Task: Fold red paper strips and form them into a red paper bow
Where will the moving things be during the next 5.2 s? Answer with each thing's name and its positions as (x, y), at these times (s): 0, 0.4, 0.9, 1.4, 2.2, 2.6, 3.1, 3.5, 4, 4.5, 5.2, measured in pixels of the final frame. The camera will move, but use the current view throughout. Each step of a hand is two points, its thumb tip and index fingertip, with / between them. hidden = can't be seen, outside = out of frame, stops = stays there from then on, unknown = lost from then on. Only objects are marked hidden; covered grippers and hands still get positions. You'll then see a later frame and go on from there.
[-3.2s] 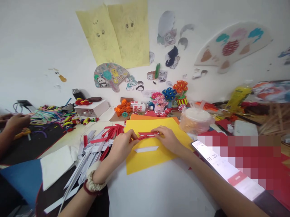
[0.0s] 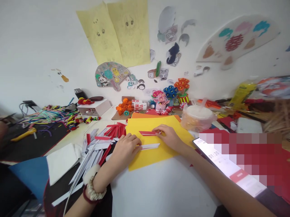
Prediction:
red paper strip with pointed ends: (103, 138) (103, 139) (102, 141) (101, 139) (154, 144) (154, 144) hidden hidden hidden (154, 144) (152, 145)
left hand: (141, 146)/(140, 147) (121, 140)/(121, 140) (105, 140)/(106, 140) (98, 137)/(102, 140) (151, 143)/(148, 146) (153, 144)/(151, 145) (152, 142)/(150, 144) (151, 142)/(150, 143) (152, 142)/(150, 141) (154, 145)/(150, 146) (153, 146)/(151, 141)

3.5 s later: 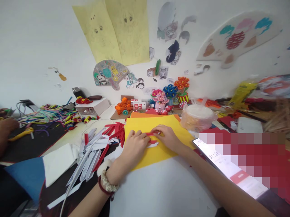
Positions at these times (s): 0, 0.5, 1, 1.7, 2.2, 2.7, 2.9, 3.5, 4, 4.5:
red paper strip: (152, 142) (152, 141) (151, 142) (150, 143) (148, 143) (147, 141) (147, 138) (149, 145) stops
left hand: (150, 142)/(149, 143) (151, 142)/(149, 141) (153, 145)/(149, 147) (152, 147)/(150, 141) (144, 145)/(144, 142) (144, 142)/(145, 140) (143, 141)/(145, 139) (145, 147)/(145, 146) (142, 147)/(145, 148) (145, 148)/(145, 150)

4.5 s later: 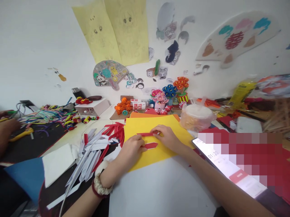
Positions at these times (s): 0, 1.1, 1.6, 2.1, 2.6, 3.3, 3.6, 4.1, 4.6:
red paper strip with pointed ends: hidden hidden hidden (154, 151) (151, 145) (150, 157) stops
left hand: (144, 148)/(144, 150) (149, 151)/(147, 145) (146, 147)/(148, 147) (147, 153)/(151, 151) (143, 148)/(147, 147) (145, 149)/(143, 149) (145, 151)/(142, 150) (143, 148)/(143, 150) (143, 143)/(147, 145)

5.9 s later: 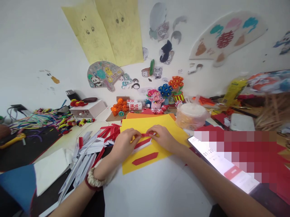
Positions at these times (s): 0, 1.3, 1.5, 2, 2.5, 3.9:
red paper strip with pointed ends: (145, 159) (145, 159) (145, 159) (145, 159) (145, 159) (143, 148)
left hand: (140, 138)/(141, 139) (146, 151)/(144, 151) (144, 151)/(143, 152) (142, 141)/(139, 141) (143, 142)/(140, 142) (142, 150)/(140, 150)

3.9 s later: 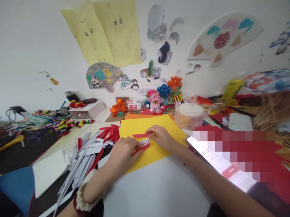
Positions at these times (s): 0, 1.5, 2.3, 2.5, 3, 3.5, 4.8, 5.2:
red paper strip with pointed ends: (141, 148) (142, 138) (140, 135) (141, 134) (139, 127) (138, 125) hidden (144, 140)
left hand: (141, 150)/(140, 150) (140, 142)/(141, 141) (136, 137)/(138, 137) (137, 135)/(139, 136) (136, 127)/(137, 128) (136, 126)/(137, 126) (134, 141)/(139, 139) (135, 147)/(140, 144)

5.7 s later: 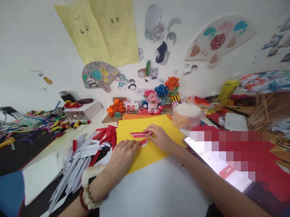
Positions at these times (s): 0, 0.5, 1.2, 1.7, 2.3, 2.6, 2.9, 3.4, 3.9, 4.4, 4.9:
red paper strip with slanted ends: (139, 133) (139, 133) (139, 133) (139, 133) (139, 133) (139, 133) (139, 133) (143, 134) (144, 134) (143, 132) (146, 124)
left hand: (135, 149)/(140, 145) (138, 146)/(141, 147) (142, 146)/(145, 144) (136, 147)/(138, 147) (141, 144)/(142, 144) (143, 144)/(143, 143) (144, 145)/(145, 141) (144, 143)/(146, 142) (146, 145)/(148, 142) (141, 138)/(142, 137) (134, 130)/(134, 130)
right hand: (146, 134)/(142, 134) (147, 134)/(142, 134) (147, 134)/(142, 134) (147, 134)/(142, 135) (148, 132)/(142, 133) (149, 132)/(143, 132) (149, 132)/(143, 132) (149, 133)/(142, 131) (149, 133)/(143, 130) (149, 131)/(143, 129) (155, 127)/(148, 123)

